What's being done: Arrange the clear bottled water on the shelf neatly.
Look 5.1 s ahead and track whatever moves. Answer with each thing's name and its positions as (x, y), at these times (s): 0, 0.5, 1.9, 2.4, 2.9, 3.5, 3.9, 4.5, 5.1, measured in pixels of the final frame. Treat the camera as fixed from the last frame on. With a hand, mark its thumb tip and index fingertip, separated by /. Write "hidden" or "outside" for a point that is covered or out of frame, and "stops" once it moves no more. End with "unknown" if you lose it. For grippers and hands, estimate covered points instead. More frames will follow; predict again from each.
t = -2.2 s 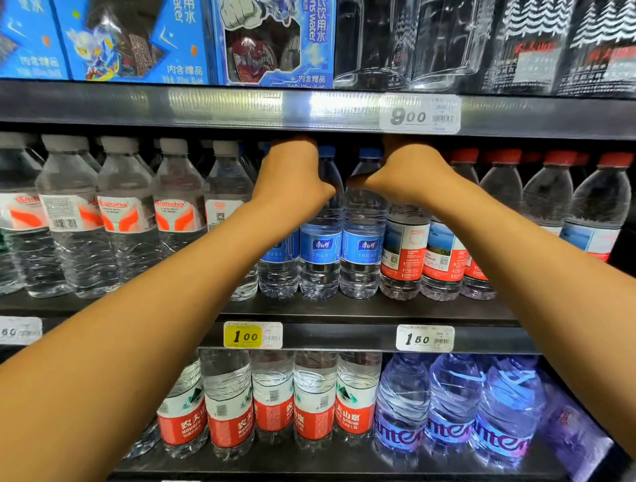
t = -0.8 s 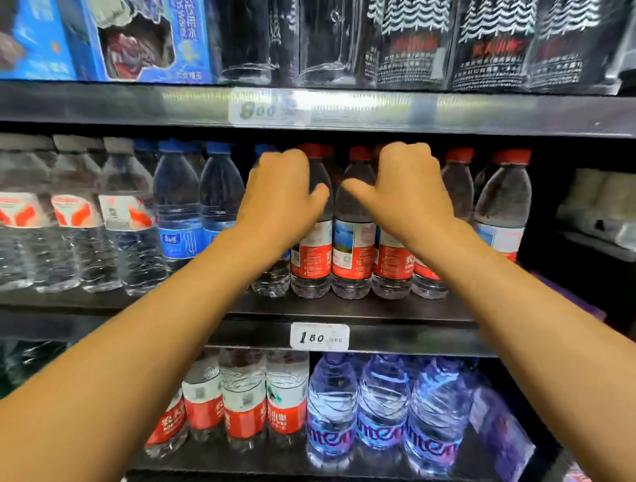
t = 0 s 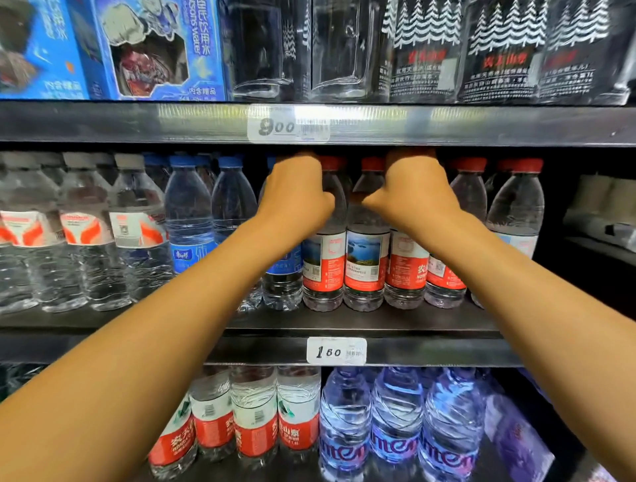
red-capped water bottle: (325, 237) (325, 237) (324, 239) (323, 238) (324, 238) (325, 237) (325, 237) (321, 223) (321, 223)
left hand: (319, 190)/(307, 194) (324, 193)/(307, 194) (337, 191)/(310, 192) (333, 190)/(312, 195) (342, 187)/(319, 182) (332, 192)/(317, 183) (332, 191)/(309, 194) (412, 197)/(397, 182) (423, 195)/(429, 194)
right hand: (362, 190)/(386, 193) (355, 192)/(388, 197) (363, 185)/(390, 194) (360, 189)/(395, 200) (357, 189)/(394, 202) (357, 191)/(387, 195) (366, 191)/(399, 202) (486, 197)/(502, 180) (458, 195)/(484, 199)

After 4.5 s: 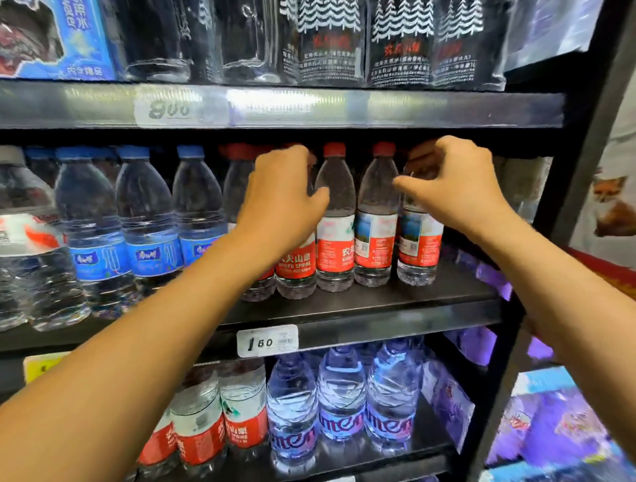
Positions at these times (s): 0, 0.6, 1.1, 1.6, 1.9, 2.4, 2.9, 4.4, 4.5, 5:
left hand: (326, 181)/(312, 167) (341, 179)/(342, 178) (340, 170)/(335, 172) (335, 173)/(335, 180) (337, 167)/(335, 174) (341, 168)/(328, 175) (345, 173)/(341, 178) (334, 173)/(328, 175) (336, 172)/(327, 176) (341, 165)/(329, 168)
right hand: (395, 178)/(408, 162) (375, 178)/(396, 181) (375, 175)/(406, 183) (367, 178)/(385, 176) (369, 172)/(382, 160) (368, 178)/(374, 159) (367, 172)/(392, 178) (367, 174)/(389, 183) (367, 176)/(393, 185) (360, 180)/(390, 192)

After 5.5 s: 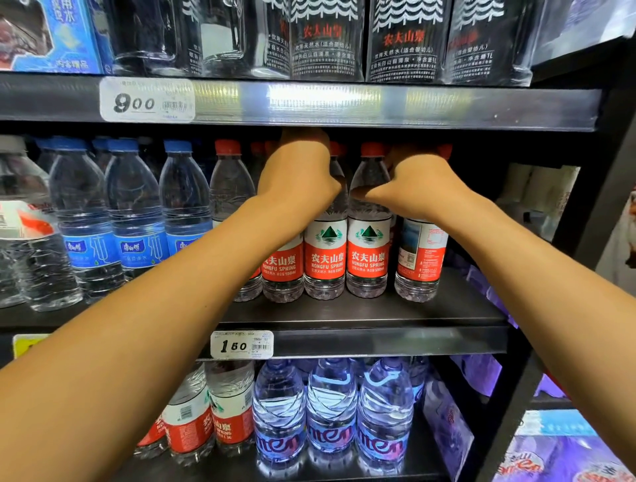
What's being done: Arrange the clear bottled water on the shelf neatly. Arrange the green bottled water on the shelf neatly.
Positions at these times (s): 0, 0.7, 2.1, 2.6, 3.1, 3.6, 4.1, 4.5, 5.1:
left hand: (332, 173)/(317, 172) (438, 250)/(425, 236) (419, 311)/(405, 295) (414, 283)/(398, 286) (185, 351)/(187, 351) outside outside outside outside
right hand: (356, 186)/(387, 195) (426, 195)/(432, 190) (406, 208)/(444, 200) (413, 201)/(455, 192) (288, 248)/(305, 214) (91, 431)/(105, 388) outside outside outside

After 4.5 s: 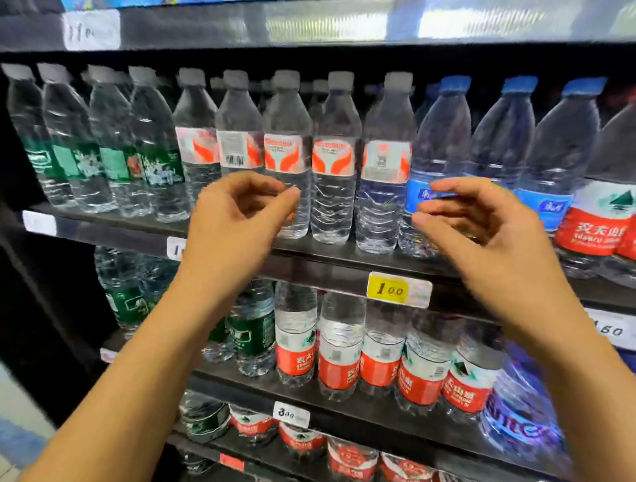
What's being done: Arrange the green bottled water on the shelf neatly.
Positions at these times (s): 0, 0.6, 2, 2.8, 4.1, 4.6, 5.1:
left hand: (296, 189)/(287, 192) (325, 84)/(306, 95) (337, 106)/(314, 109) (355, 113)/(330, 117) (363, 111)/(331, 110) (352, 110)/(332, 116) (337, 101)/(323, 107)
right hand: (415, 218)/(428, 191) (388, 96)/(414, 105) (389, 106)/(410, 115) (371, 102)/(408, 110) (388, 105)/(417, 119) (390, 102)/(411, 106) (402, 104)/(418, 119)

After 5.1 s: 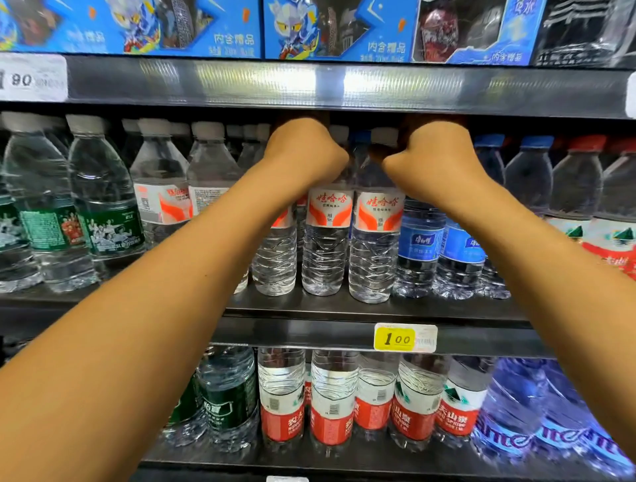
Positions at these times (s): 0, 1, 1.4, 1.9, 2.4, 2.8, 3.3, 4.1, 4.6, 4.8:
left hand: (327, 153)/(318, 162) (328, 152)/(308, 161) (240, 135)/(236, 138) (213, 152)/(173, 165) (222, 164)/(184, 158) (221, 158)/(185, 156) (228, 166)/(189, 161) (230, 167)/(186, 167) (232, 165)/(190, 167) (236, 169)/(198, 167)
right hand: (389, 155)/(410, 171) (390, 157)/(421, 170) (364, 153)/(395, 149) (244, 157)/(287, 157) (248, 165)/(286, 168) (250, 155)/(278, 168) (238, 174)/(292, 172) (244, 166)/(293, 167) (245, 176)/(292, 172) (242, 175)/(299, 171)

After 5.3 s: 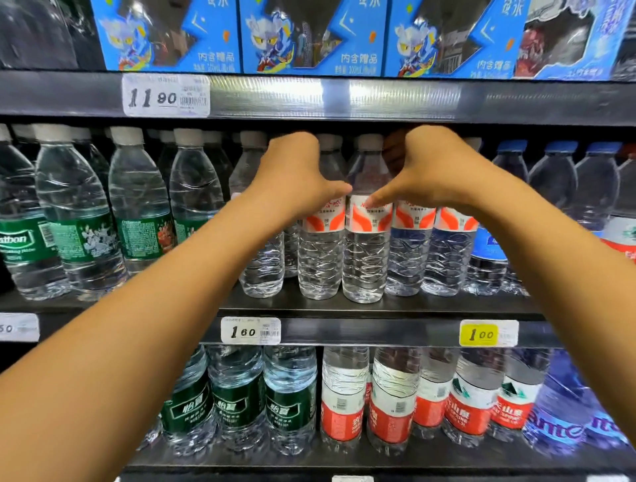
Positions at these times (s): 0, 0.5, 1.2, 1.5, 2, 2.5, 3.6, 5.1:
clear bottle with white and orange label: (453, 221) (453, 221) (453, 221) (453, 221) (454, 219) (457, 218) (413, 216) (413, 216)
clear bottle with white and orange label: (323, 219) (318, 216) (318, 216) (321, 216) (323, 216) (321, 216) (303, 217) (303, 217)
left hand: (355, 186)/(311, 178) (339, 191)/(303, 180) (336, 190)/(299, 179) (346, 183)/(302, 182) (339, 187)/(298, 191) (338, 185)/(297, 190) (188, 176)/(158, 176) (216, 183)/(171, 180)
right hand: (361, 207)/(400, 186) (352, 203)/(401, 184) (359, 195)/(407, 183) (462, 165)/(454, 145) (453, 183)/(486, 189) (462, 193)/(480, 177) (237, 178)/(272, 180) (221, 184)/(279, 176)

